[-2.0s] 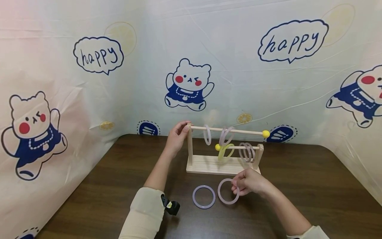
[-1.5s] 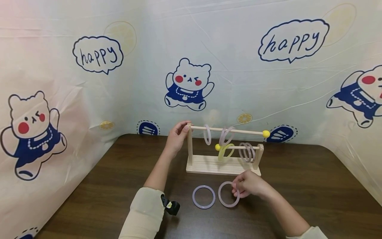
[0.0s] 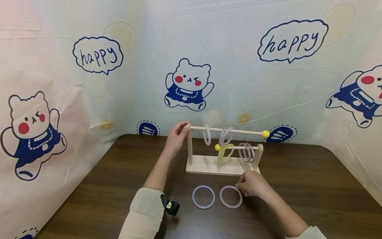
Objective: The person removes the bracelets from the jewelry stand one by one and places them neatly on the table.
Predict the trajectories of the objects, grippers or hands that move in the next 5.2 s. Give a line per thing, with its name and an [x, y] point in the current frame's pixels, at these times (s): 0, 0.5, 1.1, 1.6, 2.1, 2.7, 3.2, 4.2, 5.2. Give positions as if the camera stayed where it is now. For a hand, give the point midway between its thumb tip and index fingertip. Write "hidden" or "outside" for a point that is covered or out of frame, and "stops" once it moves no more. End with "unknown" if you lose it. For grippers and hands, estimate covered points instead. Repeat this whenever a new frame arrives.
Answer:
lilac-pink bangle: [227, 136] [227, 136] [227, 136] [227, 136] [227, 136] [228, 136] [230, 135] [234, 134] [240, 134]
right hand: [233, 188] [231, 175] [229, 157] [224, 146] [218, 139] [218, 140] [223, 139] [227, 138] [234, 139]

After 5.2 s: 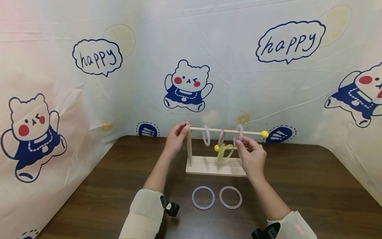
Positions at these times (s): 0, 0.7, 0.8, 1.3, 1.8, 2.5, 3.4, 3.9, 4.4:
lilac-pink bangle: [239, 135] [243, 136] [244, 136] [248, 136] [252, 135] [258, 136] [266, 136] [274, 136] [281, 134]
right hand: [233, 139] [237, 140] [238, 139] [243, 140] [247, 139] [251, 138] [258, 139] [268, 138] [276, 138]

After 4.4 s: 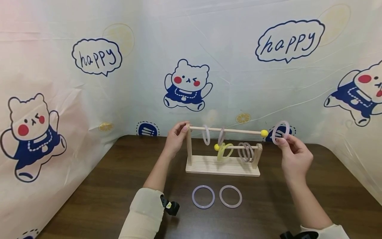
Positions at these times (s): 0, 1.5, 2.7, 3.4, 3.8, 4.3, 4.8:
lilac-pink bangle: [281, 133] [266, 143] [259, 152] [258, 160] [256, 166] [255, 176] [256, 184]
right hand: [276, 137] [271, 143] [262, 152] [262, 158] [259, 164] [257, 172] [256, 178]

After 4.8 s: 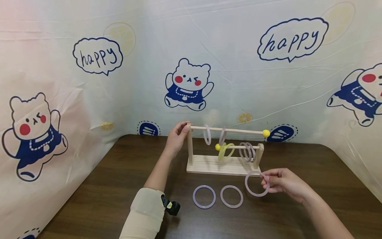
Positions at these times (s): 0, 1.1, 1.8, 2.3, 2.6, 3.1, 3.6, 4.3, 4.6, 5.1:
lilac-pink bangle: [257, 184] [256, 192] [257, 196] stops
right hand: [257, 179] [254, 187] [260, 194] [261, 194] [261, 194] [257, 184] [248, 168] [232, 151] [227, 147] [217, 139]

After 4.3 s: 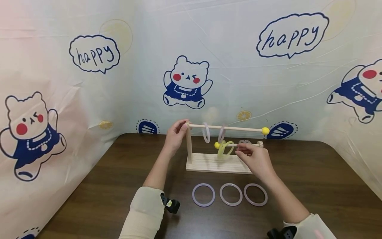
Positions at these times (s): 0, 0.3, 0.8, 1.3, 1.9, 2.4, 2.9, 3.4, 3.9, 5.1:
translucent mauve bangle: [221, 135] [221, 135] [221, 135] [221, 135] [222, 134] [225, 134] [228, 133] [231, 133] [234, 133] [242, 132]
right hand: [231, 150] [226, 145] [216, 138] [213, 136] [214, 136] [218, 136] [222, 136] [225, 136] [229, 136] [238, 137]

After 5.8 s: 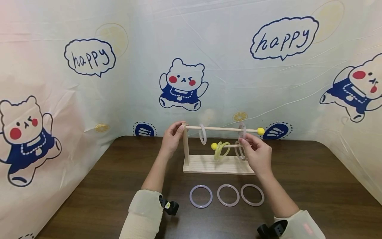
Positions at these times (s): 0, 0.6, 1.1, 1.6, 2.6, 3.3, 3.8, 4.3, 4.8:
translucent mauve bangle: [242, 133] [246, 134] [249, 135] [252, 134] [257, 134] [263, 133] [269, 132] [274, 131] [277, 134]
right hand: [238, 138] [242, 138] [245, 138] [247, 138] [251, 137] [255, 137] [262, 136] [273, 136] [278, 137]

